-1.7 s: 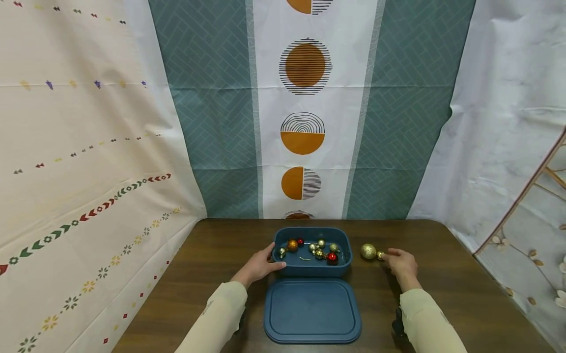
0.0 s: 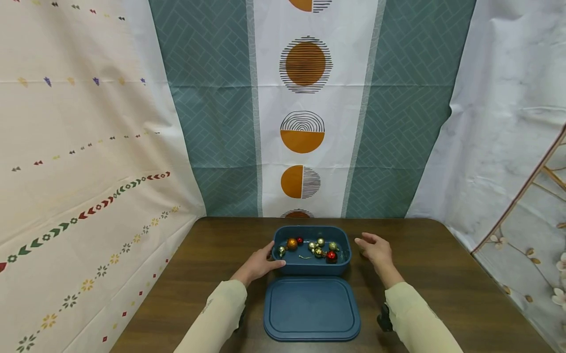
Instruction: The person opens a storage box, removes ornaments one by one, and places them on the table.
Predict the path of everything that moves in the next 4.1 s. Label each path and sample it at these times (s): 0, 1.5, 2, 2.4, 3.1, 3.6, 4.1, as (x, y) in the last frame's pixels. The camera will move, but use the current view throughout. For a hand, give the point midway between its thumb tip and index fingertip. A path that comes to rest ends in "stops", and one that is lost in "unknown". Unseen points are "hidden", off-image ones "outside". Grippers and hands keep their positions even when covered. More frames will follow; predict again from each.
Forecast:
right hand: (357, 237) (330, 232) (317, 233) (314, 234) (299, 238) (293, 240) (289, 243)

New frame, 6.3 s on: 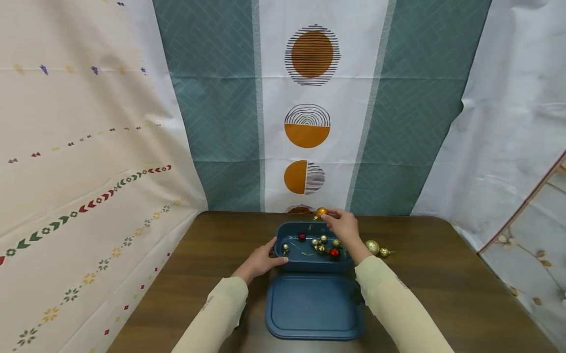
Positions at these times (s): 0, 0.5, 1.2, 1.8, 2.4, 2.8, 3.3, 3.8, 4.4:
orange ball ornament: (321, 213) (356, 209) (395, 222) (405, 242) (402, 255) stops
right hand: (322, 213) (359, 210) (397, 224) (408, 246) (405, 256) (402, 256) (403, 256) (407, 254) (408, 249)

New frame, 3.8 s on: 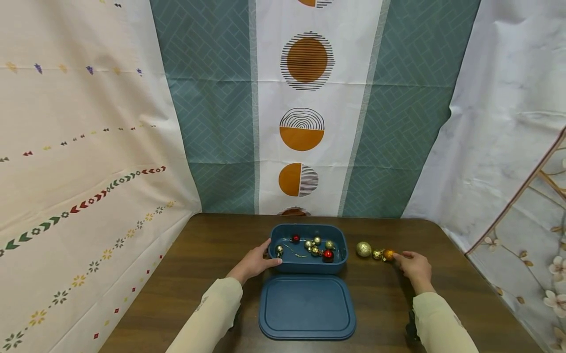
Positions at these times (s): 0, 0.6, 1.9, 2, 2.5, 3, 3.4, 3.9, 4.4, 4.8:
right hand: (398, 255) (399, 250) (372, 237) (368, 237) (357, 233) (346, 231) (342, 231) (338, 232) (328, 230) (324, 230)

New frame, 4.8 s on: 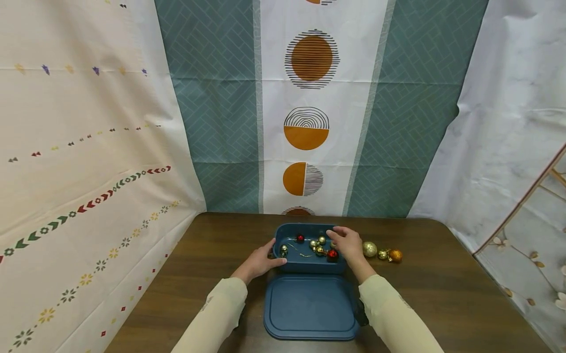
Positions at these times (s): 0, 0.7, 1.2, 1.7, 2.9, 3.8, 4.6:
right hand: (328, 230) (319, 231) (310, 232) (304, 234) (286, 244) (280, 250) (284, 244)

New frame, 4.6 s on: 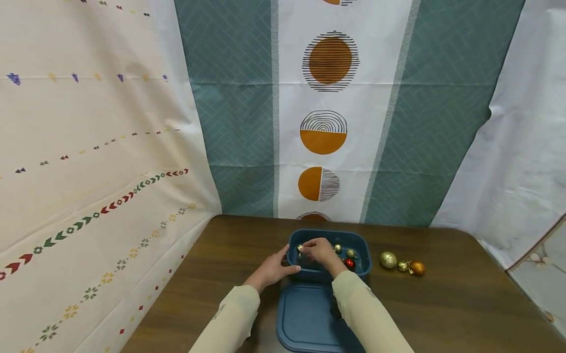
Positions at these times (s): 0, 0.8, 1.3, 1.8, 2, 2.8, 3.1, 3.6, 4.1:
small gold ball ornament: (301, 248) (322, 239) (357, 234) (407, 241) (422, 246) (434, 272) (431, 273) (432, 273) hidden
right hand: (298, 250) (321, 239) (358, 235) (407, 242) (421, 247) (434, 273) (431, 275) (435, 274) (404, 251)

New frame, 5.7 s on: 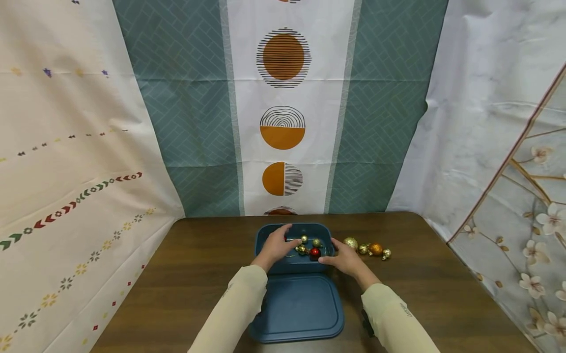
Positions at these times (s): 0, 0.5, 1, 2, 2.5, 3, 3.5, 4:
small gold ball ornament: (295, 244) (295, 244) (295, 244) (295, 244) (295, 244) (294, 246) (292, 244) (285, 232)

